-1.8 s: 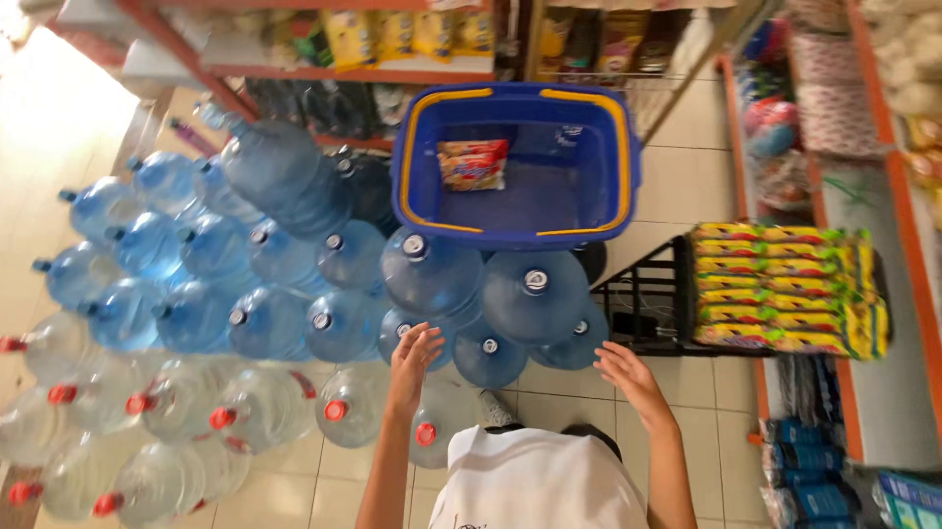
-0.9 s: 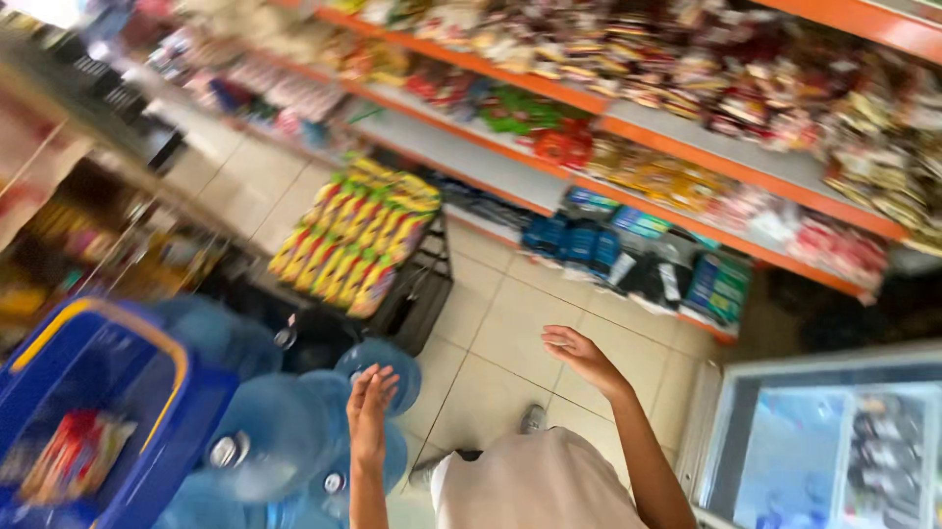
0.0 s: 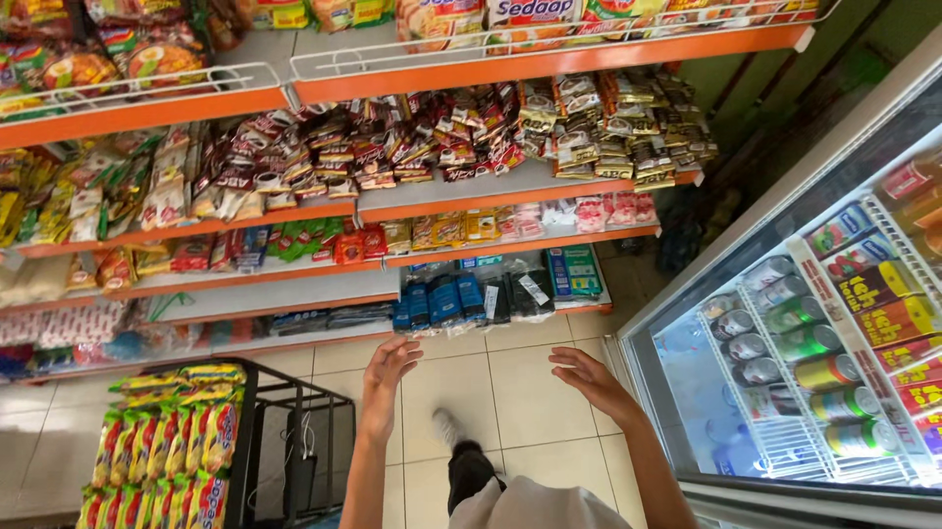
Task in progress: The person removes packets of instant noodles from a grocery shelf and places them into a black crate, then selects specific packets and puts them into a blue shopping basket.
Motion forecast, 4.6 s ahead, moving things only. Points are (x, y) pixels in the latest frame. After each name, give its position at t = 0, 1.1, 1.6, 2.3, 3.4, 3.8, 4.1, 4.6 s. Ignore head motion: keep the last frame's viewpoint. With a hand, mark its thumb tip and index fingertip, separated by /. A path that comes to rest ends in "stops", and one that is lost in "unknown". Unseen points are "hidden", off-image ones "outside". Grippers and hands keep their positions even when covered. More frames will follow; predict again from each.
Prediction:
red and cream Mie Sedaap noodle packet: hidden outside outside outside (433, 24) (445, 87) (460, 100) (475, 123)
left hand: (402, 352)/(408, 338) (389, 14)/outside outside outside (414, 43)/(402, 35) (421, 114)/(406, 102) (424, 128)/(416, 120) (438, 159)/(433, 154)
right hand: (557, 371)/(551, 353) (479, 83)/(485, 45) outside outside (487, 53)/(503, 32) (493, 108)/(506, 91) (508, 118)/(519, 102) (519, 137)/(525, 120)

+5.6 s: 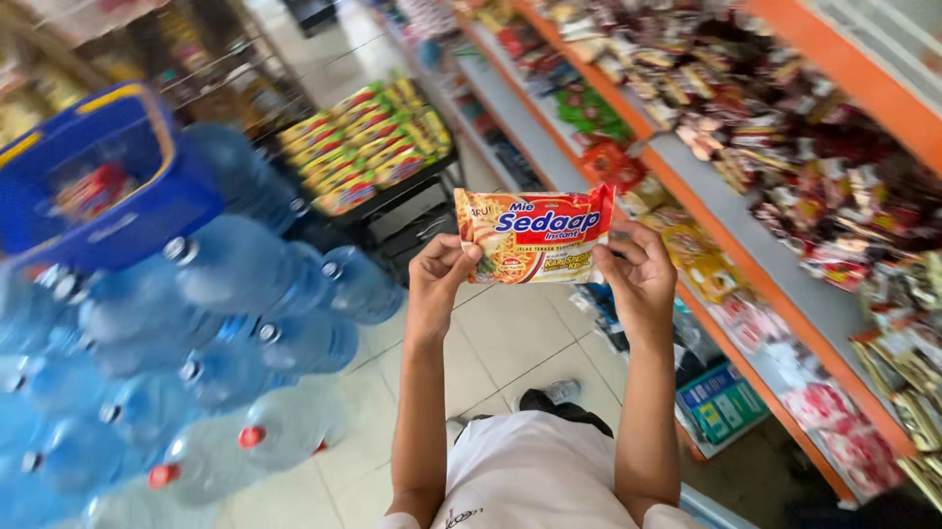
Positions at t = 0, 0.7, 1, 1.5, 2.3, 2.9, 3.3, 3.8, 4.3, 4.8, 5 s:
red and cream Mie Sedaap noodle packet: (534, 235) (297, 344) (226, 391) (152, 360) (105, 268) outside outside outside (30, 185) (121, 214) (143, 225)
left hand: (478, 249)/(475, 245) (238, 397)/(241, 391) (162, 458)/(163, 447) (77, 427)/(76, 413) (43, 313)/(42, 307) outside outside outside outside (114, 233)/(91, 221) (140, 242)/(128, 238)
right hand: (593, 250)/(613, 222) (334, 343)/(343, 303) (256, 381)/(261, 339) (177, 335)/(178, 297) (119, 240)/(116, 209) (7, 261)/(4, 213) outside outside (36, 182)/(30, 175) (105, 209)/(100, 203) (113, 217)/(110, 210)

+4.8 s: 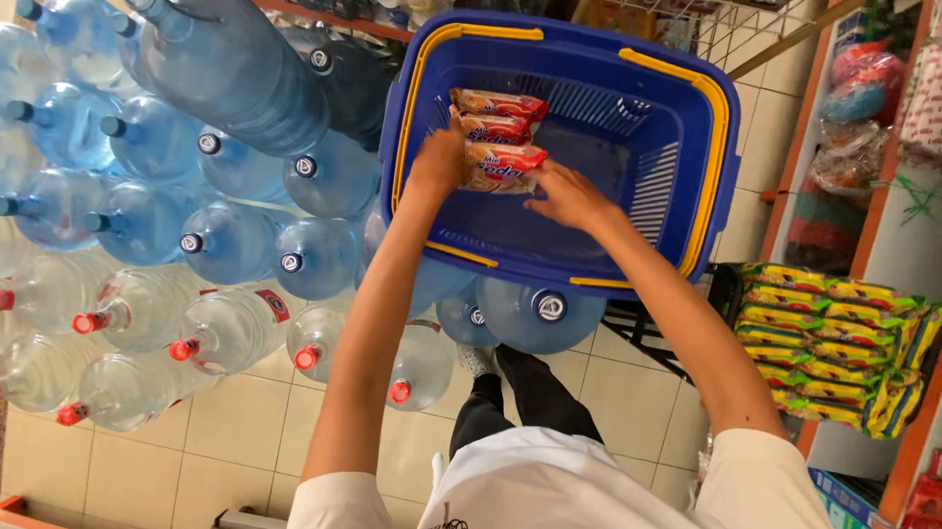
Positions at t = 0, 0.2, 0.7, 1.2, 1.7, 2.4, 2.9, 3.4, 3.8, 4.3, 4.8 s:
red and cream Mie Sedaap noodle packet: (500, 166) (494, 171) (492, 162) (484, 155) (484, 158) (491, 156) (491, 156) (491, 156) (491, 156) hidden hidden
left hand: (467, 166)/(455, 130) (461, 160)/(452, 142) (452, 122)/(452, 121) (466, 197)/(482, 175) (470, 196)/(481, 183) (397, 339)/(403, 321) (415, 394)/(418, 383) (454, 426)/(446, 425) (535, 454)/(526, 448) outside outside
right hand: (524, 205)/(519, 181) (515, 208)/(509, 180) (515, 215)/(515, 180) (515, 205)/(500, 168) (518, 213)/(506, 181) (627, 349)/(623, 300) (597, 432)/(595, 416) (624, 503)/(624, 488) outside outside outside

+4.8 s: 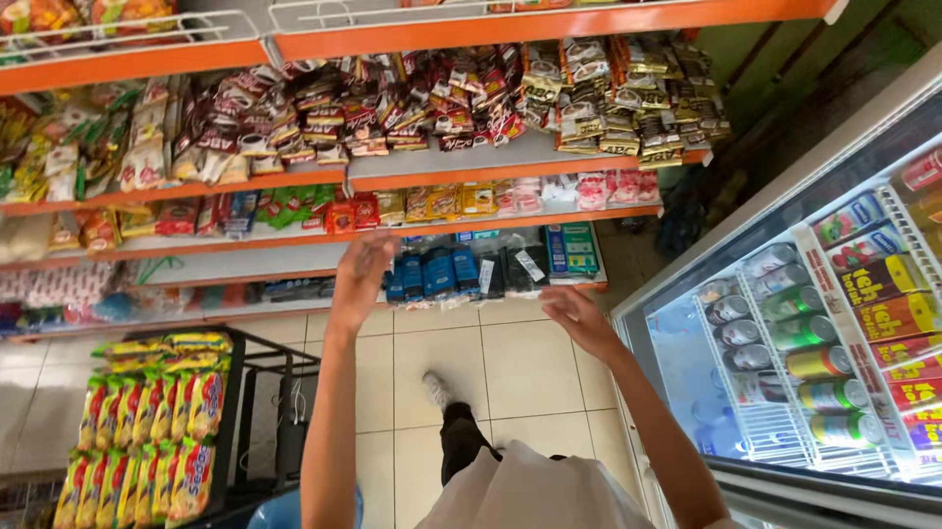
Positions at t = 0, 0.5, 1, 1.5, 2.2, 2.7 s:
left hand: (390, 245)/(390, 228) (407, 55)/(407, 32) outside outside outside outside
right hand: (545, 307)/(542, 287) (507, 131)/(505, 105) outside outside outside outside

